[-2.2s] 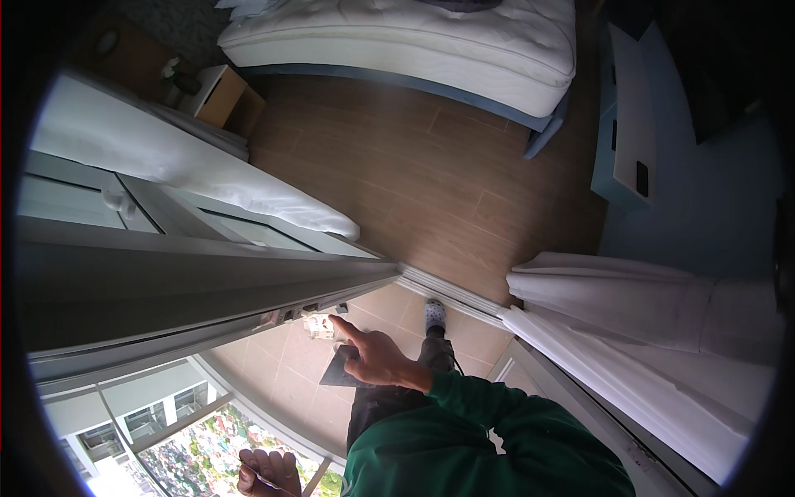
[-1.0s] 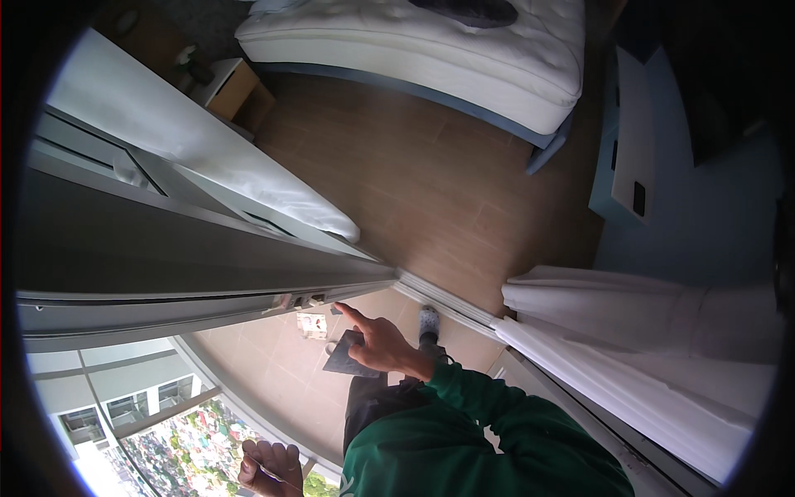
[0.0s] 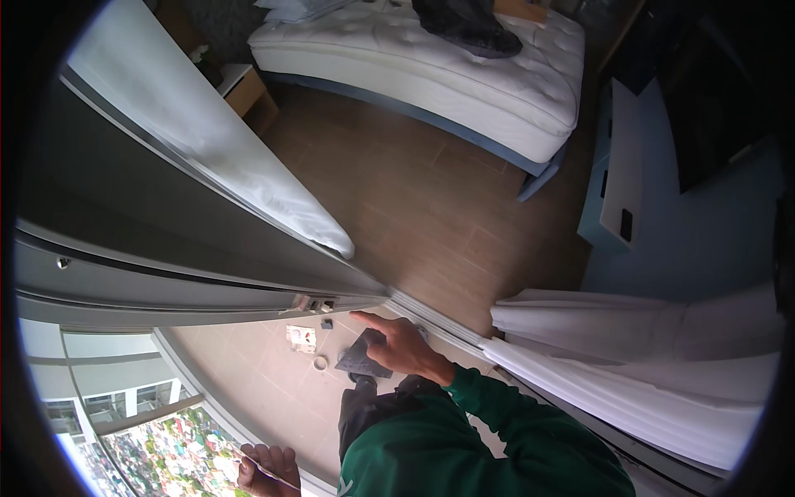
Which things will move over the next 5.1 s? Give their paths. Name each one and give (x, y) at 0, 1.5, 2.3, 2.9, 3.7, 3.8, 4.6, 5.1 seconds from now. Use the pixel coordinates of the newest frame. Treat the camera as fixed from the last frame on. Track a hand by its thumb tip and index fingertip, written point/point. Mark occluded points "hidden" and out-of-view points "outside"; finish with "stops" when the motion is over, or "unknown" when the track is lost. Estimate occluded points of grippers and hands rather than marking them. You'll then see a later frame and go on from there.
flat metal putty scraper blade: (363, 355) (335, 363) (370, 368) (365, 422) (287, 446) (293, 445) (363, 392) (359, 400)
metal scraper plate with pink putty: (266, 470) (268, 453) (245, 441) (228, 431) (236, 439) (237, 441) (249, 444) (226, 432)
left hand: (240, 455)/(251, 460) (242, 437)/(255, 433) (228, 433)/(239, 435) (214, 431)/(222, 412) (236, 442)/(236, 434) (236, 445)/(236, 437) (239, 449)/(241, 435) (219, 434)/(221, 425)
right hand: (373, 350)/(351, 309) (352, 364)/(322, 303) (385, 362)/(371, 340) (374, 424)/(374, 406) (326, 473)/(275, 463) (331, 471)/(283, 463) (371, 403)/(364, 377) (375, 422)/(380, 370)

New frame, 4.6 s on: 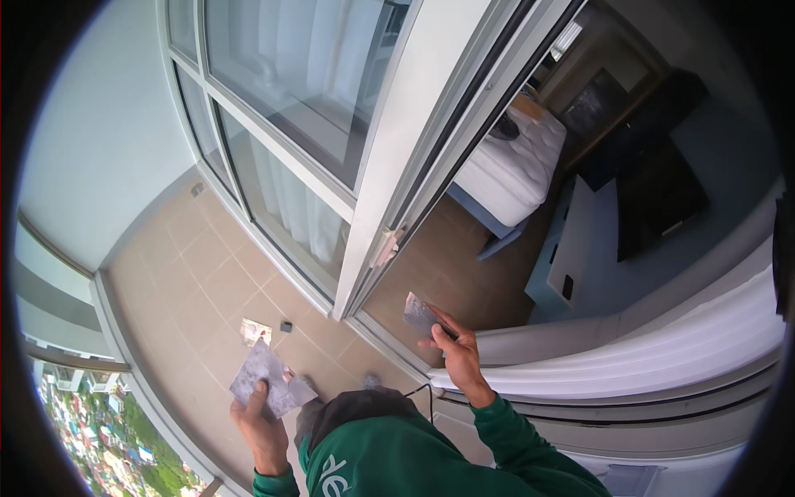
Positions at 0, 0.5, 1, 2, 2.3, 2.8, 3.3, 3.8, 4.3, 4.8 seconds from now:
flat metal putty scraper blade: (425, 318) (439, 310) (421, 274) (411, 246) (413, 247) (409, 254) (411, 250) (396, 304) (358, 364) (354, 350)
metal scraper plate with pink putty: (271, 380) (234, 368) (227, 380) (225, 394) (224, 394) (222, 396) (228, 392) (233, 387) (312, 341) (300, 346)
left hand: (258, 385)/(259, 370) (224, 369)/(228, 360) (215, 381)/(219, 373) (213, 395)/(217, 389) stops
right hand: (435, 324)/(425, 308) (470, 310)/(460, 284) (428, 301)/(404, 275) (415, 281)/(405, 258) (415, 282)/(407, 258) (412, 287)/(404, 265) (416, 281)/(406, 263) (401, 330)/(382, 304) (355, 372)/(348, 343) (385, 371)/(339, 353)

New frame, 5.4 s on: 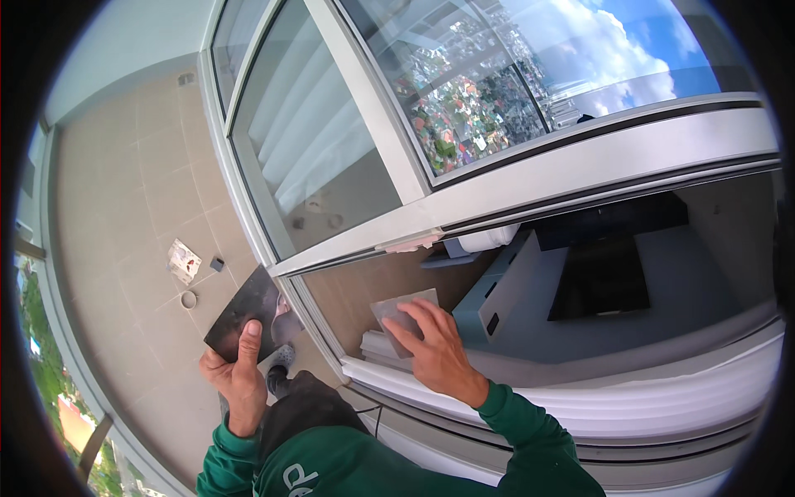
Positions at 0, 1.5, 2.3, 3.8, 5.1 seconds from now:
flat metal putty scraper blade: (405, 319) (422, 254) (415, 252) (408, 263) (395, 277)
metal scraper plate with pink putty: (255, 318) (189, 363) stops
left hand: (253, 325)/(250, 317) (181, 364)/(185, 359) stops
right hand: (416, 349)/(387, 327) (416, 284)/(414, 260) (410, 281)/(406, 259) (400, 291)/(398, 268) (399, 292)/(401, 280)

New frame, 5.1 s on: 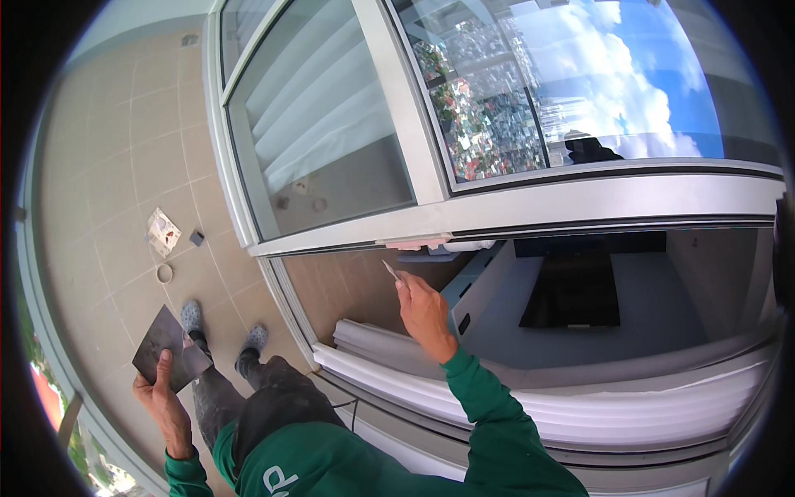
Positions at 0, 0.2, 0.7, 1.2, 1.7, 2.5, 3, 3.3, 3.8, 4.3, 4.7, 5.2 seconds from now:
flat metal putty scraper blade: (394, 273) (404, 267) (406, 257) (401, 258) (410, 259) (410, 259) (428, 262) (436, 263) (452, 264) (470, 267) (438, 343) (398, 369)
metal scraper plate with pink putty: (170, 352) (169, 350) (167, 350) (167, 348) (166, 345) (166, 342) (167, 341) (168, 341) (168, 341) (169, 342) (272, 331) (355, 318)
left hand: (162, 353)/(166, 347) (161, 350)/(164, 345) (158, 350)/(162, 344) (159, 348)/(163, 342) (158, 344)/(162, 341) (158, 342)/(161, 336) (160, 341)/(163, 336) (160, 341)/(163, 335) (160, 340)/(164, 335) (161, 342)/(163, 335) (265, 328)/(267, 312) (354, 317)/(349, 296)
right hand: (397, 289)/(400, 277) (405, 270)/(411, 272) (409, 260)/(414, 256) (403, 262)/(409, 259) (416, 260)/(422, 257) (416, 259)/(422, 255) (432, 258)/(440, 257) (442, 260)/(450, 254) (458, 260)/(466, 255) (476, 266)/(482, 264) (452, 344)/(446, 332) (393, 382)/(408, 358)

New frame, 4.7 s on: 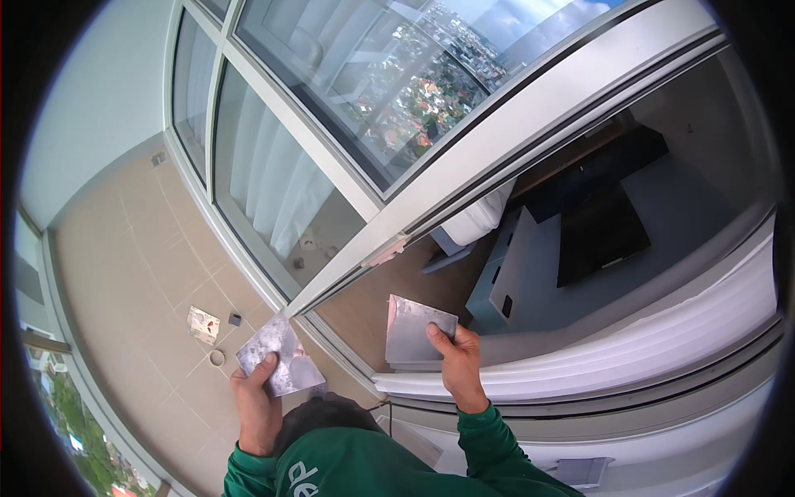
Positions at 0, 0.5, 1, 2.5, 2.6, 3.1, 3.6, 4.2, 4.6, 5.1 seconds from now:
flat metal putty scraper blade: (420, 331) (381, 361) hidden (443, 288) (439, 289) (400, 281) (393, 275) (388, 275) (397, 277) (388, 279)
metal scraper plate with pink putty: (278, 357) (329, 328) (363, 340) (409, 278) (401, 283) (344, 332) (334, 344) (330, 342) (326, 345) (322, 350)
left hand: (271, 355)/(272, 344) (325, 327)/(320, 314) (356, 333)/(351, 316) (413, 279)/(405, 275) (404, 285)/(396, 280) (343, 328)/(333, 324) (331, 340)/(323, 338) (326, 339)/(318, 336) (322, 341)/(317, 341) (318, 347)/(308, 344)
right hand: (432, 328)/(425, 319) (382, 374)/(386, 350) (405, 334)/(386, 337) (448, 291)/(448, 287) (445, 290)/(444, 285) (413, 280)/(400, 277) (407, 274)/(395, 274) (400, 275)/(391, 272) (411, 276)/(399, 272) (401, 278)/(391, 272)

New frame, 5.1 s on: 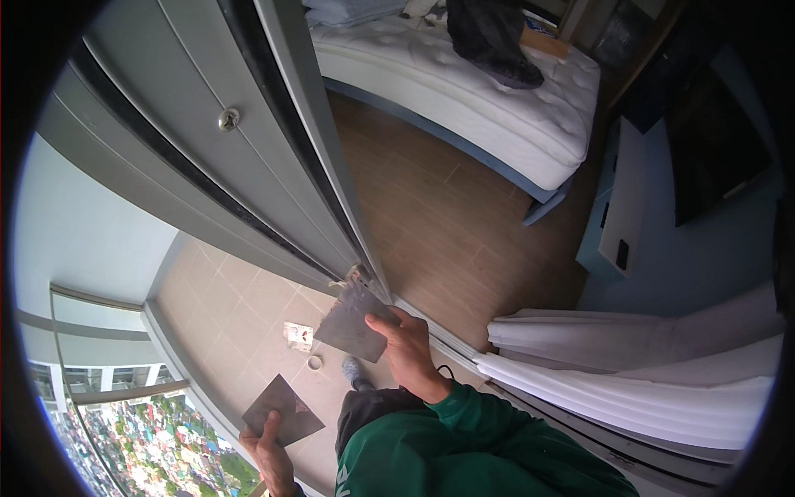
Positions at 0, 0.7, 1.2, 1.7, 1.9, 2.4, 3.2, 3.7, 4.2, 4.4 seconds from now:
flat metal putty scraper blade: (355, 323) (383, 395) (390, 302) (378, 285) (376, 286) (360, 297) (366, 374) (358, 381) (375, 317) (374, 315)
metal scraper plate with pink putty: (282, 413) (316, 376) (261, 391) (258, 391) (258, 390) (261, 391) (268, 390) (291, 360) (254, 393) (254, 395)
left hand: (271, 414)/(271, 406) (302, 374)/(314, 357) (249, 392)/(259, 375) (244, 394)/(253, 377) (244, 393)/(254, 376) (248, 393)/(259, 378) (255, 390)/(267, 372) (270, 360)/(281, 342) (238, 394)/(251, 380) (238, 396)/(251, 383)
right hand: (370, 320)/(366, 309) (381, 384)/(365, 377) (398, 306)/(401, 295) (386, 293)/(388, 286) (382, 297)/(381, 288) (366, 319)/(368, 306) (375, 379)/(372, 365) (373, 391)/(367, 377) (381, 319)/(382, 304) (381, 316)/(382, 302)

